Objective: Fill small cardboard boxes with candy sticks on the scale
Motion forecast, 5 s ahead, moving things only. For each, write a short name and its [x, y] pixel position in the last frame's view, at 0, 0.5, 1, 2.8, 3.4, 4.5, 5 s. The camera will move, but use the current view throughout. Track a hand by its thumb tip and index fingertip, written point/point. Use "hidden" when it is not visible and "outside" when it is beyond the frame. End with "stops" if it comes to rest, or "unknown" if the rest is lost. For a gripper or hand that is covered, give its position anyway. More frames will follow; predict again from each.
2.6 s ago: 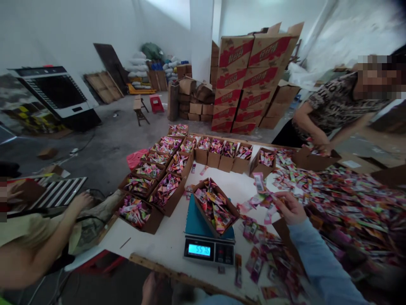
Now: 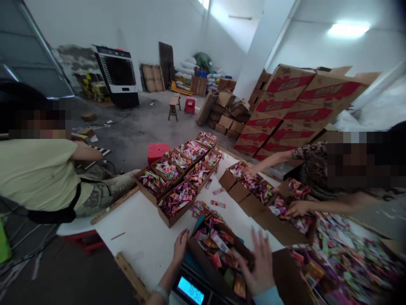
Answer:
small cardboard box of candy sticks: [220, 252] [142, 248] [133, 191] [84, 183] hidden hidden hidden
small cardboard box of candy sticks: [303, 276] [303, 276] [303, 276] [303, 276] [303, 276] [231, 247] [179, 227]
right hand: [238, 251]/[245, 233] [183, 243]/[181, 242] unknown

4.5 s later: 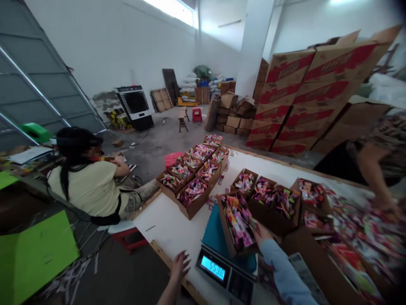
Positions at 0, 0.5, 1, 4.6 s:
small cardboard box of candy sticks: [237, 223] [196, 215] [167, 210] [167, 210]

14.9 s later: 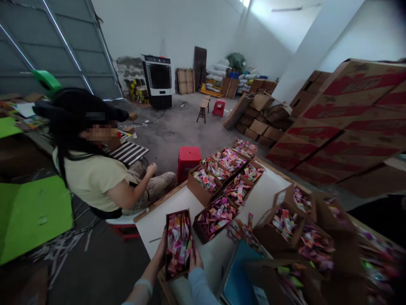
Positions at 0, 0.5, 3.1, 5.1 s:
small cardboard box of candy sticks: [178, 243] [182, 203] hidden hidden
left hand: [167, 227]/[177, 227] [166, 234]/[170, 235] [190, 288]/[191, 287] outside
right hand: [193, 248]/[189, 240] [200, 289]/[196, 287] outside outside/[333, 304]

